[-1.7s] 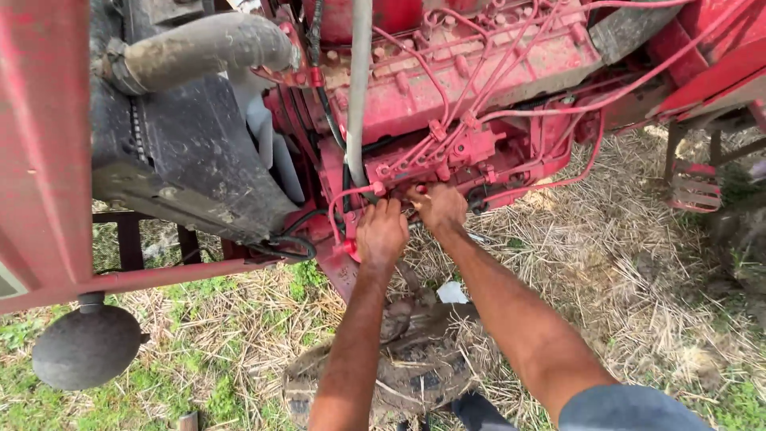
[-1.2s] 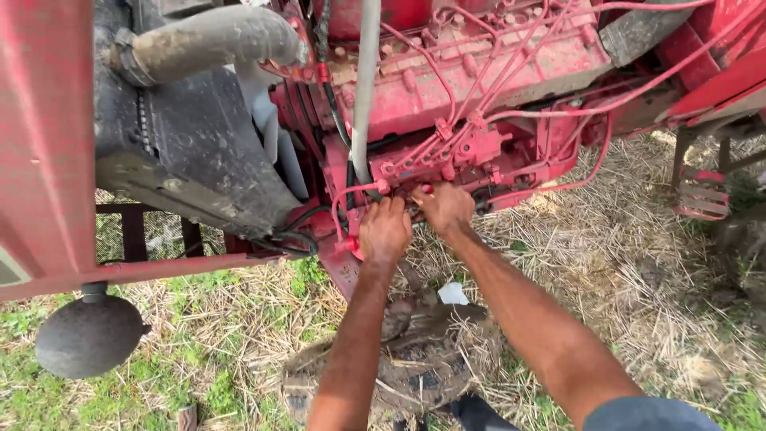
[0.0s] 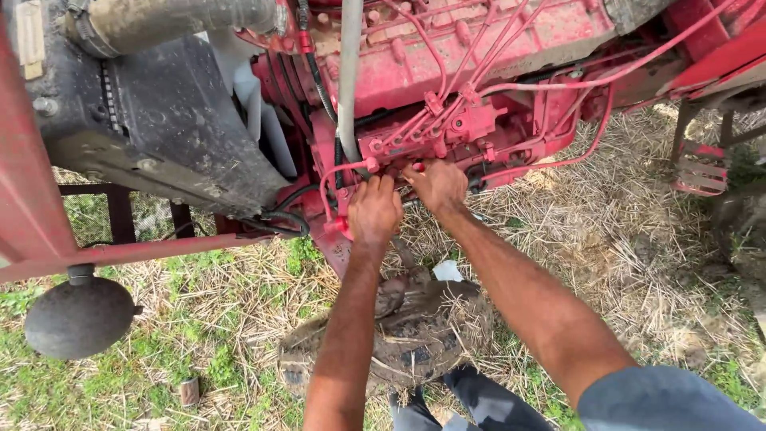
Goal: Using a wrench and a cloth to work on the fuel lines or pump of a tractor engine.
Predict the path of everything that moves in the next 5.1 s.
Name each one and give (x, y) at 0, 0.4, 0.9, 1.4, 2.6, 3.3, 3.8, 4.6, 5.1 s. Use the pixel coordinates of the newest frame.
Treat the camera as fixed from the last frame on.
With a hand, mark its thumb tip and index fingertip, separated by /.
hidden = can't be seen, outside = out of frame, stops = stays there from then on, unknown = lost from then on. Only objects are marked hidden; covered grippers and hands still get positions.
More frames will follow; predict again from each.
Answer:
white cloth rag: hidden hidden hidden hidden hidden (418, 210) (451, 223) (483, 135) (453, 237)
red round fuel primer pump knob: (418, 168) (423, 174) (417, 165) (418, 169) (414, 160) (421, 165) (421, 165) (423, 171) (432, 178)
left hand: (395, 196)/(390, 189) (395, 196)/(390, 191) (396, 198)/(390, 194) (396, 193)/(391, 190) (393, 194)/(388, 190) (413, 196)/(418, 188) (433, 207)/(429, 195) (413, 170)/(412, 166) (422, 178)/(426, 172)
right hand: (407, 168)/(423, 178) (407, 174)/(425, 181) (405, 168)/(423, 177) (406, 167)/(422, 174) (403, 164)/(421, 174) (469, 195)/(425, 211) (449, 216)/(442, 213) (487, 136)/(489, 125) (433, 177)/(434, 176)

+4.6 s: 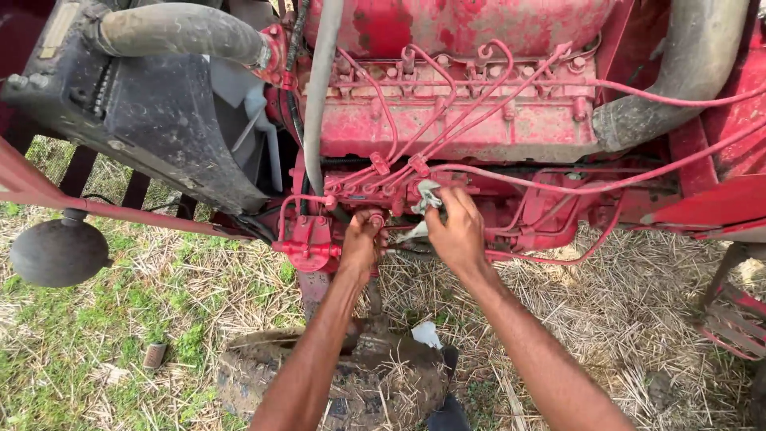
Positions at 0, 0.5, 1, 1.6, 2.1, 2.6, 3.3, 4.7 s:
white cloth rag: (426, 204) (389, 294) (394, 278) (392, 261) (396, 248) (394, 264) stops
right hand: (429, 206)/(436, 196) (386, 229)/(393, 229) (390, 225)/(396, 221) (388, 224)/(392, 223) (390, 220)/(394, 219) (394, 226)/(399, 219) (389, 222)/(394, 220) (391, 227)/(393, 225)

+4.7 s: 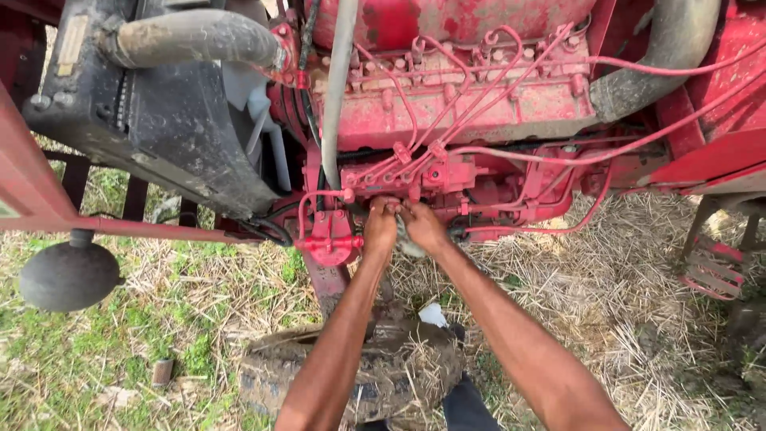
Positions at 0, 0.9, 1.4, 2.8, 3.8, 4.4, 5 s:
white cloth rag: (407, 242) (404, 263) (410, 258) (404, 253) (310, 230) (300, 232) (380, 213)
left hand: (389, 204)/(395, 204) (388, 208)/(394, 208) (390, 205)/(394, 205) (390, 208)/(393, 207) (370, 222)/(372, 204) (359, 215)/(361, 205) (364, 232)/(364, 212)

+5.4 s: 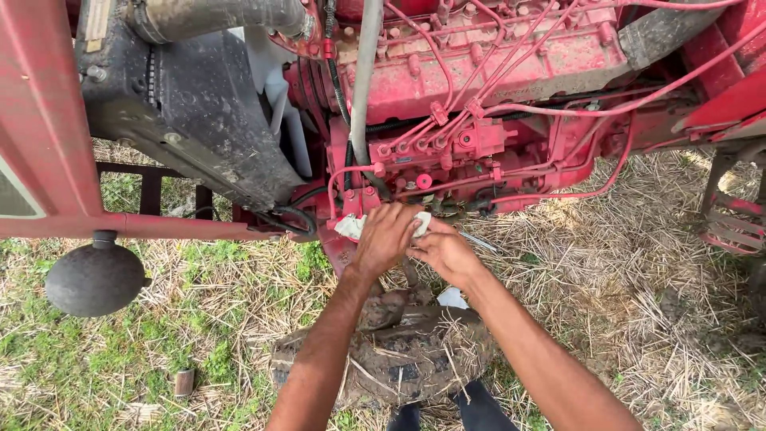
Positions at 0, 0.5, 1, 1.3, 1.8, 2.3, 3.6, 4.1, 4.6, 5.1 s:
left hand: (418, 220)/(417, 203) (386, 204)/(390, 191) (390, 208)/(389, 202) stops
right hand: (423, 233)/(415, 218) (423, 178)/(420, 176) (425, 180)/(421, 178) stops

